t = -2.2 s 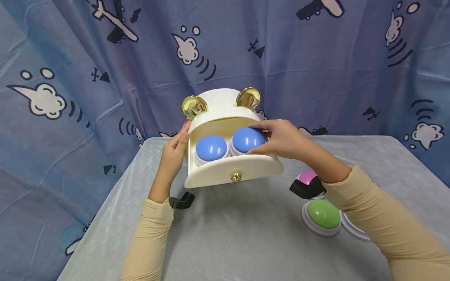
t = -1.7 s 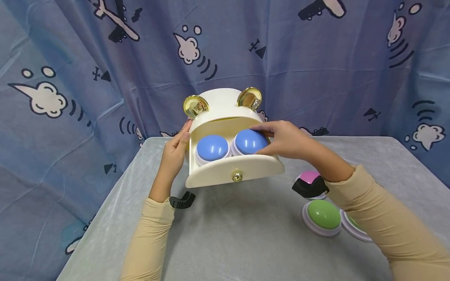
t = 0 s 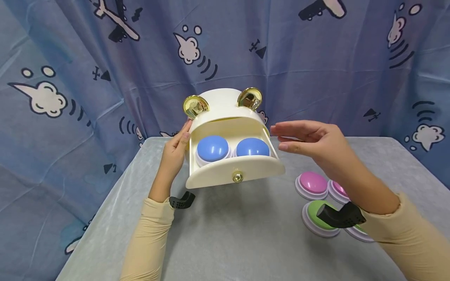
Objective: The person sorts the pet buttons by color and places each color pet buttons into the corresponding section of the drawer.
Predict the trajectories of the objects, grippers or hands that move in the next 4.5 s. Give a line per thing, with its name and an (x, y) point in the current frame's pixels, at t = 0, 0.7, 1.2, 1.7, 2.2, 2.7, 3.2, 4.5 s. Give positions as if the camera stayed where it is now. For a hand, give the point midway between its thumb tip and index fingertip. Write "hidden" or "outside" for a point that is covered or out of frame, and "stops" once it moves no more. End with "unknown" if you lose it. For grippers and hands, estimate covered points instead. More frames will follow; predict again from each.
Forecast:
arched cream drawer with gold knob: (235, 161) (235, 161) (235, 161) (235, 161) (234, 161) (233, 157) (232, 151) (229, 142)
right hand: (283, 137) (269, 181) (256, 193) (248, 189) (243, 181) (243, 171) (241, 162) (237, 150)

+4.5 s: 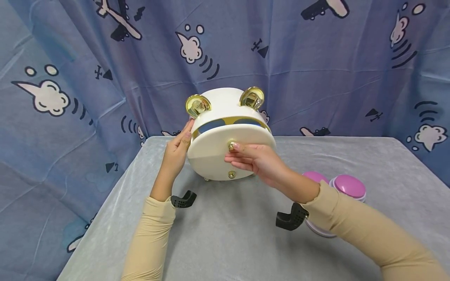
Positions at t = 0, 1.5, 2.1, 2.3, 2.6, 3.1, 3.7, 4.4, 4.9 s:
right hand: (239, 149) (236, 142) (236, 140) (235, 140) (235, 140) (235, 139) (241, 152) (241, 163) (239, 162)

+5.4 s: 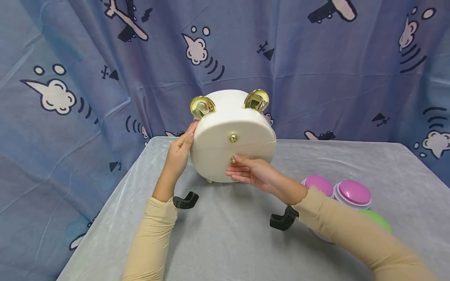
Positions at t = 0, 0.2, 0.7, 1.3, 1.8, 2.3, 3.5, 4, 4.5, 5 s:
rectangular cream drawer with gold knob: (233, 158) (233, 159) (234, 160) (235, 163) (237, 165) (238, 168) (239, 172) (239, 176) (240, 179) (241, 181)
right hand: (240, 160) (240, 159) (241, 162) (244, 171) (245, 178) (246, 185) (249, 191) (248, 199) (247, 207) (247, 210)

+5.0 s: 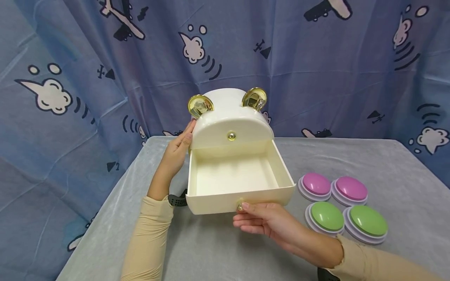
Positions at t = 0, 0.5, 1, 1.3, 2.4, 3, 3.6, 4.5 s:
right hand: (246, 208) (246, 212) (274, 216) (302, 194) (328, 165) (324, 172) (321, 179) (320, 183)

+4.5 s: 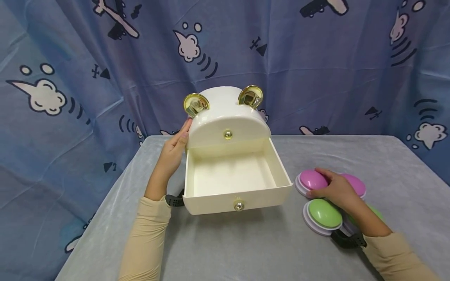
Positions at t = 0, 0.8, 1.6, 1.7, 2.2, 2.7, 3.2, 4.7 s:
pink pet button: (312, 183) (308, 147) (274, 141) (267, 143) (241, 151) (218, 162) (210, 171) (209, 181)
right hand: (317, 180) (317, 143) (281, 137) (275, 139) (248, 148) (225, 159) (215, 169) (217, 179)

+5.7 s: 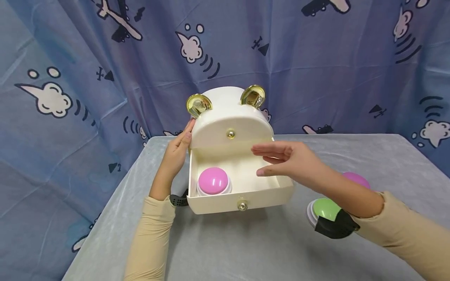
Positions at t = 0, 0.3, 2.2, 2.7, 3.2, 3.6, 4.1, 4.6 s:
right hand: (261, 161) (292, 164) (357, 169) (362, 171) (365, 174) (364, 179) (362, 182) (363, 167)

